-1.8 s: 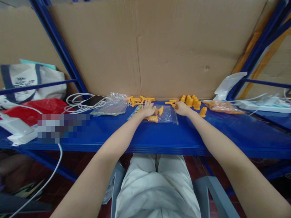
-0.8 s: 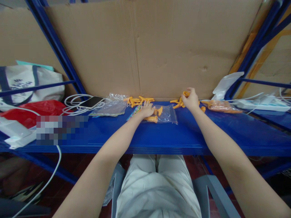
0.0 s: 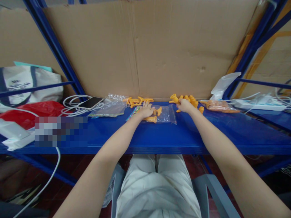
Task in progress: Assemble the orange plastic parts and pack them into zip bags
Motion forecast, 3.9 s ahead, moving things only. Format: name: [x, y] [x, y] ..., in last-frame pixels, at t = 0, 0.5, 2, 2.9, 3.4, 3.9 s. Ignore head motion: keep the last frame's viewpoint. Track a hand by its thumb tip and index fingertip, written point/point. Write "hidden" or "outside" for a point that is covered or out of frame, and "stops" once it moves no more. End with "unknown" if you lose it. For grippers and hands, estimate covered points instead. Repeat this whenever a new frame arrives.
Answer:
assembled orange corkscrew: [176, 102] [175, 114] [160, 114] [152, 111] stops
left hand: [153, 107]/[152, 105] [153, 107]/[152, 105] [149, 102]/[146, 102] [146, 101]/[142, 103] [144, 100]/[141, 102] [145, 106]/[143, 104]
right hand: [177, 106]/[175, 104] [173, 109]/[175, 109] [159, 116]/[160, 117] [158, 115]/[161, 118] unknown

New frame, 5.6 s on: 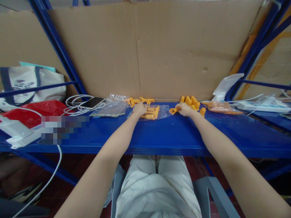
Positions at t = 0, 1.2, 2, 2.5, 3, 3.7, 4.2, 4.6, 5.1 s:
clear zip bag of orange parts: [151, 113] [152, 113] [156, 114] [154, 114] [152, 115] [151, 115] [153, 115] [153, 114] [159, 116]
assembled orange corkscrew: [176, 110] [163, 110] [164, 113] hidden hidden hidden hidden hidden hidden
left hand: [144, 105]/[143, 105] [146, 103]/[148, 105] [154, 106]/[150, 102] [150, 101]/[151, 103] [150, 102]/[150, 104] [150, 101]/[151, 100] [152, 107]/[153, 106] [150, 103]/[151, 104] [155, 103]/[156, 102]
right hand: [179, 109]/[174, 109] [166, 112]/[166, 111] [167, 109]/[169, 109] [162, 110]/[168, 112] [158, 110]/[163, 114] [159, 114]/[161, 115] [161, 112]/[162, 116] [164, 112]/[165, 114] [175, 102]/[175, 103]

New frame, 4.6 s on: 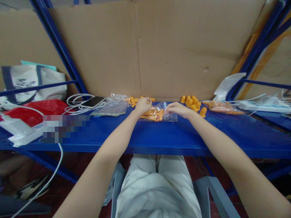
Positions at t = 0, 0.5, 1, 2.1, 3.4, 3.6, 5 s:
clear zip bag of orange parts: [154, 113] [159, 116] [165, 121] [165, 119] [161, 122] [160, 123] hidden
left hand: [151, 102]/[152, 103] [155, 103]/[157, 101] [152, 106]/[153, 107] [148, 108]/[152, 109] [154, 109]/[158, 108] [156, 107]/[161, 105] [151, 100]/[155, 100]
right hand: [165, 111]/[166, 113] [175, 101]/[176, 102] [170, 109]/[172, 109] [176, 110]/[174, 109] [167, 113]/[171, 116] [166, 111]/[167, 113] unknown

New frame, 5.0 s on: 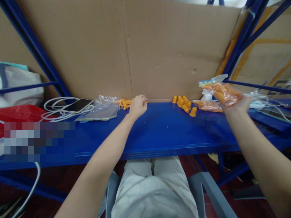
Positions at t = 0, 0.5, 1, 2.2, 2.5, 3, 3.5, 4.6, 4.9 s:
orange plastic cap: [193, 112] [193, 112] [193, 112] [188, 112] [176, 111] [173, 111] [171, 112] [167, 112] [167, 112]
orange T-handle with metal screw: hidden hidden hidden hidden hidden hidden [135, 104] [152, 114] [153, 114]
left hand: [144, 102]/[148, 102] [144, 104]/[148, 103] [145, 105]/[150, 104] [136, 111]/[137, 108] [133, 110]/[134, 105] [133, 110]/[134, 107] [136, 106]/[136, 105] [152, 115]/[153, 114] [152, 115]/[153, 114]

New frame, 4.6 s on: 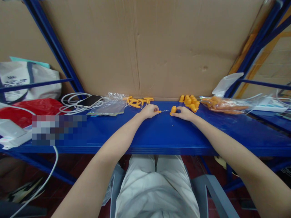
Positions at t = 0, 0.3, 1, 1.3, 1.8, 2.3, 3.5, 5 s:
orange plastic cap: [173, 111] [173, 111] [173, 110] [174, 110] [175, 110] [171, 110] [172, 111] [167, 107]
left hand: [158, 113]/[158, 112] [158, 113]/[158, 113] [152, 114]/[152, 113] [153, 115]/[152, 115] [152, 115]/[152, 115] [151, 116]/[151, 114] [150, 114]/[151, 111] [152, 110]/[152, 107]
right hand: [171, 114]/[173, 113] [171, 114]/[173, 113] [171, 114]/[172, 113] [172, 114]/[174, 113] [173, 114]/[174, 113] [173, 113]/[173, 111] [173, 112]/[168, 109] [167, 102]/[169, 109]

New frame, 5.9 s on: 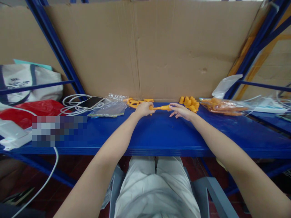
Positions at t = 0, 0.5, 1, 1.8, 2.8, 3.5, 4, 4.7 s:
left hand: [153, 111]/[152, 108] [155, 110]/[153, 108] [156, 110]/[154, 108] [157, 110]/[155, 109] [161, 108]/[159, 107] [160, 111]/[158, 108] [160, 110]/[155, 110] [161, 111]/[158, 110]
right hand: [168, 106]/[167, 106] [168, 104]/[170, 110] [167, 106]/[172, 111] [166, 105]/[170, 108] [171, 100]/[173, 107] [170, 104]/[172, 111] [164, 106]/[167, 108] [168, 110]/[170, 110]

